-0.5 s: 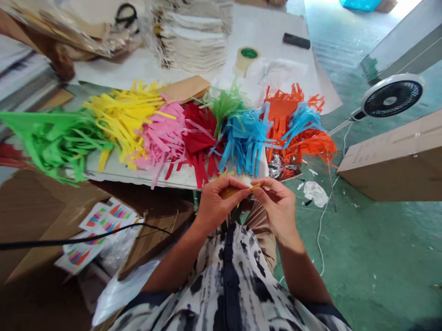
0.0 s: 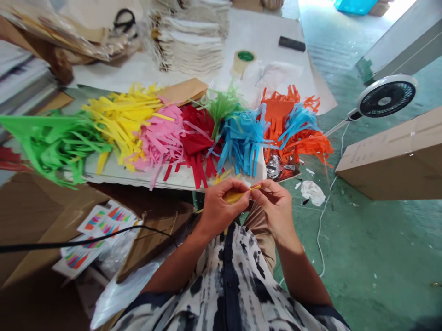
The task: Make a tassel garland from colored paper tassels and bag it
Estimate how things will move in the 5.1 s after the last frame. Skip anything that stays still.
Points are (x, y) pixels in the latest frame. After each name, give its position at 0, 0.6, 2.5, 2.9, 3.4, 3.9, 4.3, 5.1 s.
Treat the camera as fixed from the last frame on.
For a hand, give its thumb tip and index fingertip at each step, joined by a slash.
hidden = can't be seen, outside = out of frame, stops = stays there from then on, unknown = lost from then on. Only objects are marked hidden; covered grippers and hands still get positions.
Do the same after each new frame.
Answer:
yellow paper tassel: (233, 195) (233, 192) (240, 106) stops
yellow paper tassel: hidden hidden hidden hidden (118, 122) (101, 117) (84, 116) (156, 114)
left hand: (250, 193)/(248, 193) (257, 192)/(257, 190) (157, 174)/(167, 182) (154, 172)/(165, 182) (140, 166)/(151, 177) (78, 142)/(90, 146) (77, 133)/(69, 124) (103, 136)/(105, 134)
right hand: (251, 192)/(252, 188) (257, 188)/(257, 192) (33, 203)/(39, 203) (143, 116)/(145, 120) (127, 116)/(131, 118) (103, 112)/(109, 111) (81, 93)/(81, 90) unknown

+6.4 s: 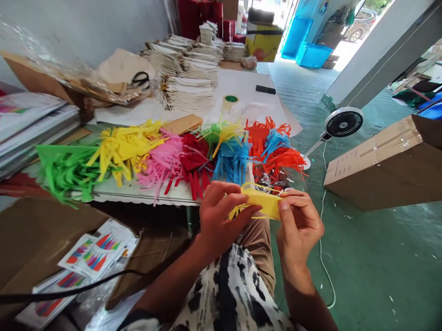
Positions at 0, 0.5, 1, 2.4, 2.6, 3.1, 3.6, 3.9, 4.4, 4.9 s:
yellow paper tassel: (261, 203) (241, 247) (247, 194) (243, 192) (244, 191) (252, 192) (238, 193) (248, 199) (246, 196) (245, 196)
left hand: (259, 205)/(248, 206) (255, 229)/(249, 228) (238, 191)/(237, 173) (233, 187)/(227, 189) (235, 184)/(236, 178) (246, 211)/(253, 199) (216, 186)/(212, 190) (242, 206)/(245, 203) (234, 194)/(231, 197) (233, 193)/(232, 189)
right hand: (282, 203)/(281, 208) (259, 230)/(257, 229) (254, 186)/(261, 188) (257, 191)/(260, 194) (256, 191)/(259, 194) (270, 204)/(262, 191) (257, 211)/(249, 204) (261, 207)/(257, 207) (260, 196)/(264, 201) (258, 194)/(265, 199)

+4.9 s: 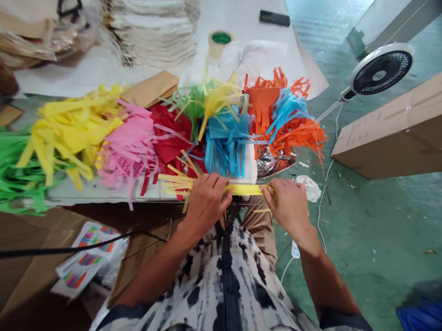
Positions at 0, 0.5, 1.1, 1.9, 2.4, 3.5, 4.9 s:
yellow paper tassel: (245, 189) (248, 191) (246, 199) (240, 196) (244, 197) (241, 201) (243, 203)
left hand: (229, 188)/(228, 183) (220, 197)/(232, 197) (240, 209)/(246, 205) (226, 195)/(224, 197) (228, 200)/(238, 199) (234, 203)/(232, 203) (239, 208)/(243, 202)
right hand: (261, 186)/(269, 191) (269, 207)/(261, 195) (256, 207)/(251, 199) (256, 191)/(263, 197) (259, 205)/(250, 198) (254, 203)/(251, 205) (253, 203)/(246, 201)

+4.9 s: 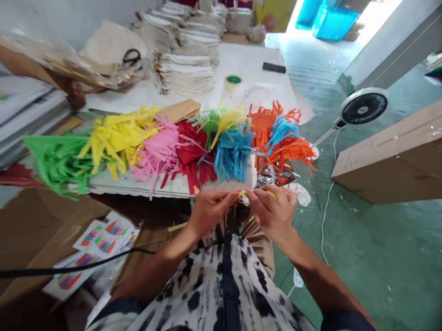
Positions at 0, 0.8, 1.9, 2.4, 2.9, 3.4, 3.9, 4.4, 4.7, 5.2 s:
yellow paper tassel: (243, 194) (224, 214) (196, 179) (204, 184) (208, 187) (223, 155) (218, 181) (220, 183) (222, 183) (227, 184)
left hand: (239, 196)/(243, 194) (234, 188)/(229, 192) (208, 153)/(210, 159) (214, 158)/(214, 161) (224, 162)/(224, 163) (231, 119)/(228, 120) (234, 169)/(233, 170) (238, 184)/(238, 170) (239, 181)/(239, 176) (243, 181)/(245, 188)
right hand: (251, 196)/(245, 192) (234, 180)/(233, 183) (232, 114)/(233, 115) (243, 113)/(243, 117) (243, 137)/(245, 140) (250, 134)/(255, 137) (243, 170)/(239, 172) (243, 181)/(243, 185) (242, 183)/(245, 186) (253, 175)/(254, 180)

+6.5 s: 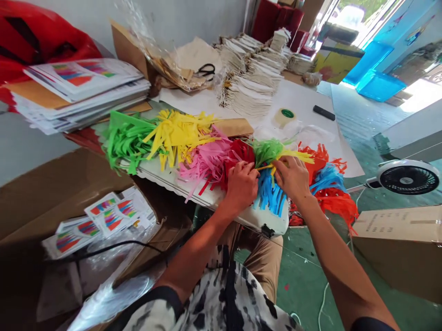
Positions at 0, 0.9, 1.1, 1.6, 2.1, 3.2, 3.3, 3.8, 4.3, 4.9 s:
yellow paper tassel: (289, 158) (280, 153) (285, 159) stops
left hand: (257, 179)/(260, 177) (254, 195)/(258, 191) (233, 188)/(236, 190) (213, 174)/(217, 167) (213, 162)/(213, 164) (200, 164)/(200, 172) (202, 158)/(197, 161) (204, 150)/(207, 149) (199, 155)/(203, 156) (206, 154)/(206, 152)
right hand: (276, 170)/(272, 162) (274, 166)/(264, 155) (263, 178)/(257, 175) outside (212, 148)/(210, 150) (211, 147)/(212, 150) (213, 146)/(217, 150) (218, 145)/(216, 148) stops

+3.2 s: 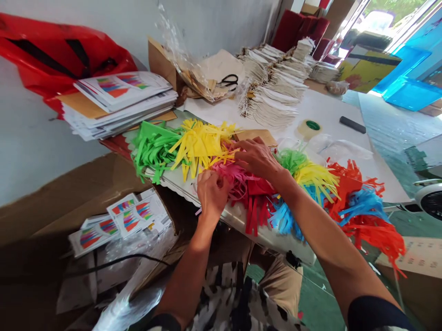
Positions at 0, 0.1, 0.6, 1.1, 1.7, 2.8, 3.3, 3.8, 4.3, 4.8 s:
pink fringed paper sheet: hidden hidden (236, 170) (236, 173) (237, 174) (246, 148) (241, 159) (231, 162) (224, 157) (277, 134)
left hand: (224, 177)/(223, 186) (227, 171)/(222, 174) (231, 164)/(233, 163) (224, 169)/(227, 169) (234, 170)/(234, 167) (212, 161)/(213, 160) (227, 168)/(228, 169) (208, 151)/(213, 146) (205, 144)/(207, 145) (210, 158)/(212, 159)
right hand: (236, 160)/(237, 163) (238, 159)/(242, 163) (245, 160)/(242, 162) (244, 164)/(244, 164) (245, 162)/(242, 163) (274, 124)/(273, 129) (253, 148)/(256, 132) (245, 157)/(242, 141) (239, 145)/(234, 140) (322, 104)/(305, 129)

